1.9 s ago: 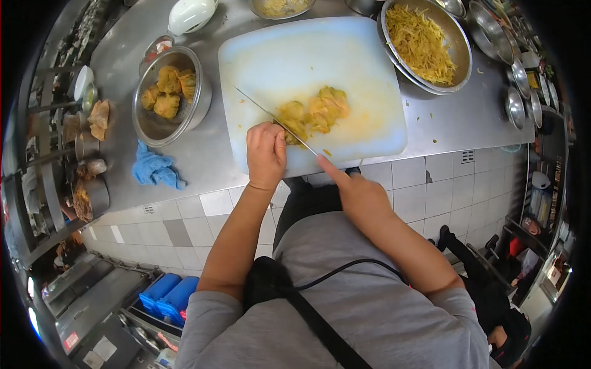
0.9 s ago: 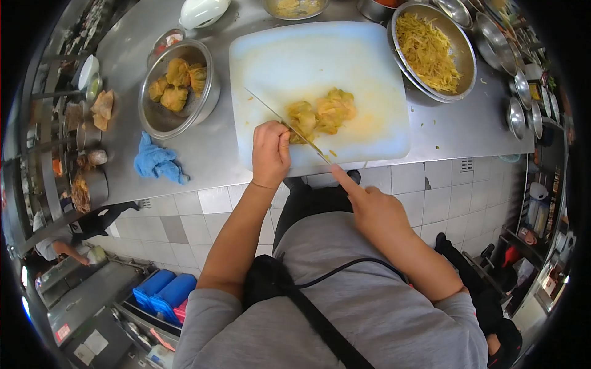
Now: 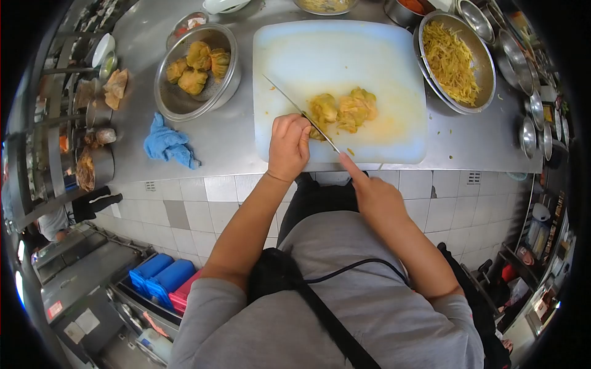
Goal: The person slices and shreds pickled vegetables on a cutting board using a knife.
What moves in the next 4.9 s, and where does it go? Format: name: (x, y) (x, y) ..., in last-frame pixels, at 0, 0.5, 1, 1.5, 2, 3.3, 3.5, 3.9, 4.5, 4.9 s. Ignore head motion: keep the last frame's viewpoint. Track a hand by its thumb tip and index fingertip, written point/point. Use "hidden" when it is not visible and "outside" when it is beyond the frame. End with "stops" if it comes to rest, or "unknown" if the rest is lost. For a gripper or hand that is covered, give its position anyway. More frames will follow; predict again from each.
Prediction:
chef's knife with yellow handle: (321, 132) (318, 131) (318, 131) (333, 126) (408, 142) stops
pickled vegetable chunk: (314, 134) (314, 134) (312, 133) (295, 136) (265, 119) stops
left hand: (308, 125)/(308, 121) (307, 126)/(307, 122) (304, 124)/(303, 122) (297, 131)/(291, 117) (324, 131)/(316, 122) (325, 104)/(316, 95) (318, 91)/(309, 83) (349, 120)/(346, 109) (315, 111)/(317, 99) (312, 97)/(309, 88)
right hand: (358, 186)/(345, 154) (354, 182)/(341, 150) (356, 184)/(341, 152) (357, 179)/(355, 141) (405, 192)/(420, 163) stops

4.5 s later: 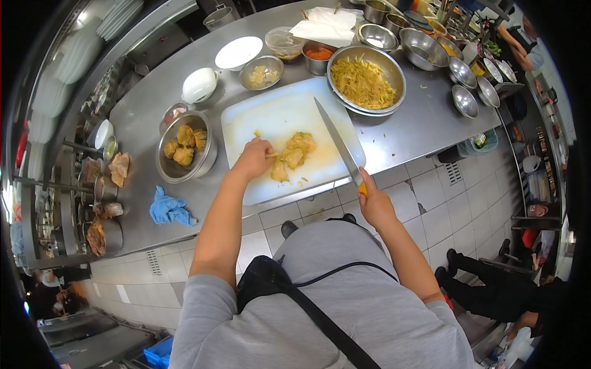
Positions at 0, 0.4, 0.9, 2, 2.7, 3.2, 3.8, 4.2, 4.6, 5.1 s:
left hand: (270, 157)/(269, 149) (265, 148)/(263, 143) (290, 148)/(286, 138) (284, 147)/(281, 143) (262, 173)/(262, 163) (276, 181)/(271, 172) (274, 181)/(274, 170) (280, 186)/(275, 175) (286, 174)/(284, 163) (311, 154)/(305, 132)

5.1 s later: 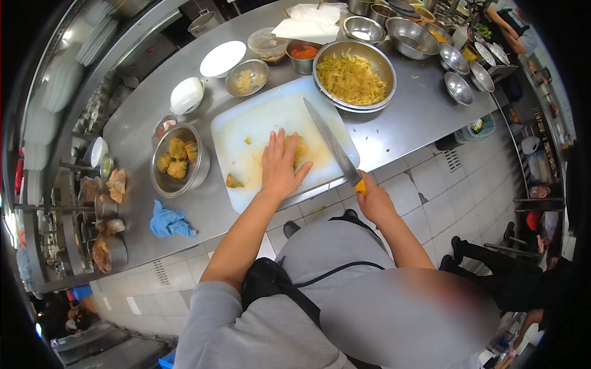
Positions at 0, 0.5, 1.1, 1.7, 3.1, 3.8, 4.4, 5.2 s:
chef's knife with yellow handle: (341, 156) (327, 180) (351, 183) (363, 180) (342, 176) (335, 183) (298, 192) (279, 202)
pickled vegetable chunk: (234, 182) (234, 182) (234, 182) (234, 182) (234, 182) (233, 184) (257, 178) (256, 188)
left hand: (302, 158)/(295, 136) (306, 153)/(301, 134) (308, 136)/(308, 120) (249, 120)/(245, 110) (321, 191)/(316, 160) (237, 190)/(230, 179) (257, 184)/(257, 180) (255, 191)/(258, 181)
right hand: (360, 190)/(361, 169) (337, 202)/(344, 195) (365, 210)/(368, 206) (380, 214)/(386, 210) (358, 206)/(361, 207) (361, 211)/(365, 201) (317, 212)/(310, 189) (287, 221)/(289, 198)

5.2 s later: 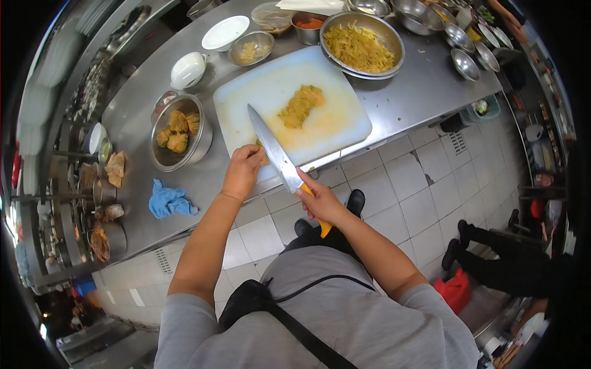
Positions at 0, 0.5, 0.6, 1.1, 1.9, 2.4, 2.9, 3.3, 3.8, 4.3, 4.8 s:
chef's knife with yellow handle: (287, 170) (287, 191) (280, 180) (271, 202) (377, 186) (325, 190) (299, 165) (310, 177) (303, 184) (299, 203) (360, 195)
pickled vegetable chunk: (262, 154) (259, 156) (259, 156) (251, 147) (240, 131) (245, 132) (265, 143) (266, 147) (266, 146) (256, 138) (257, 130)
left hand: (261, 158)/(265, 147) (259, 157)/(263, 148) (259, 158)/(263, 149) (255, 147)/(257, 143) (288, 134)/(285, 122) (246, 130)/(240, 124) (279, 165)/(261, 136) (284, 173)/(260, 139) (281, 173)/(260, 139) (271, 151)/(252, 124) (265, 139)/(255, 136)
right hand: (297, 191)/(298, 167) (297, 217)/(298, 193) (287, 204)/(291, 179) (281, 218)/(279, 192) (385, 226)/(392, 201) (347, 219)/(343, 193) (313, 185)/(311, 162) (330, 199)/(324, 177) (320, 204)/(315, 179) (320, 223)/(313, 199) (381, 229)/(380, 202)

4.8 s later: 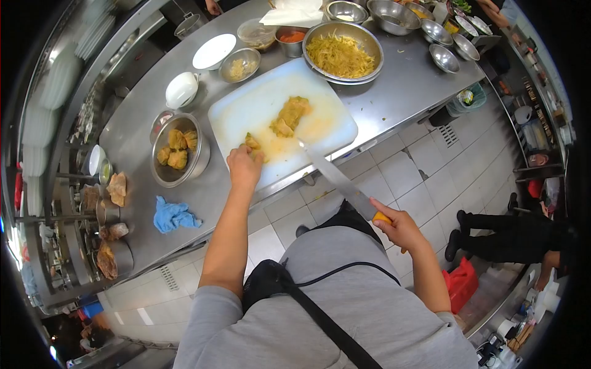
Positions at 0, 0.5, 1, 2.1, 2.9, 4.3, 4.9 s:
chef's knife with yellow handle: (352, 193) (362, 185) (341, 187) (304, 183) (285, 184) (359, 175) (363, 180)
pickled vegetable chunk: (251, 142) (246, 142) (250, 138) (267, 161) (262, 156) (243, 145) (243, 145)
left hand: (260, 150)/(250, 147) (286, 134)/(275, 126) (254, 139)/(248, 128) (287, 176)/(260, 148) (283, 174)/(256, 146) (285, 135)/(281, 117) unknown
right hand: (374, 222)/(371, 197) (377, 215)/(379, 191) (364, 216)/(362, 192) (324, 204)/(320, 184) (301, 202)/(296, 180) (375, 212)/(379, 188) (376, 218)/(381, 192)

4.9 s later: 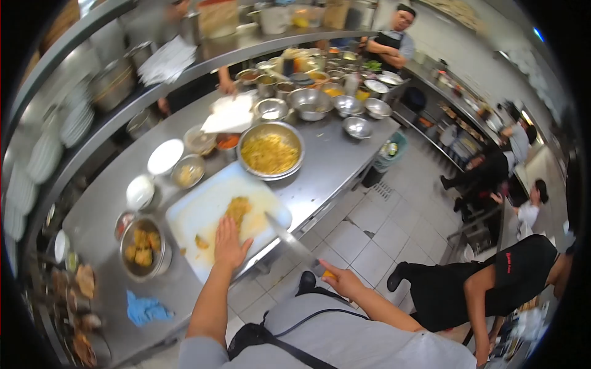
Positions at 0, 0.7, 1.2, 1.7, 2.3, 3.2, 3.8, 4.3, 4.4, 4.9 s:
right hand: (323, 279)/(321, 258) (316, 282)/(317, 263) (315, 284)/(317, 265) stops

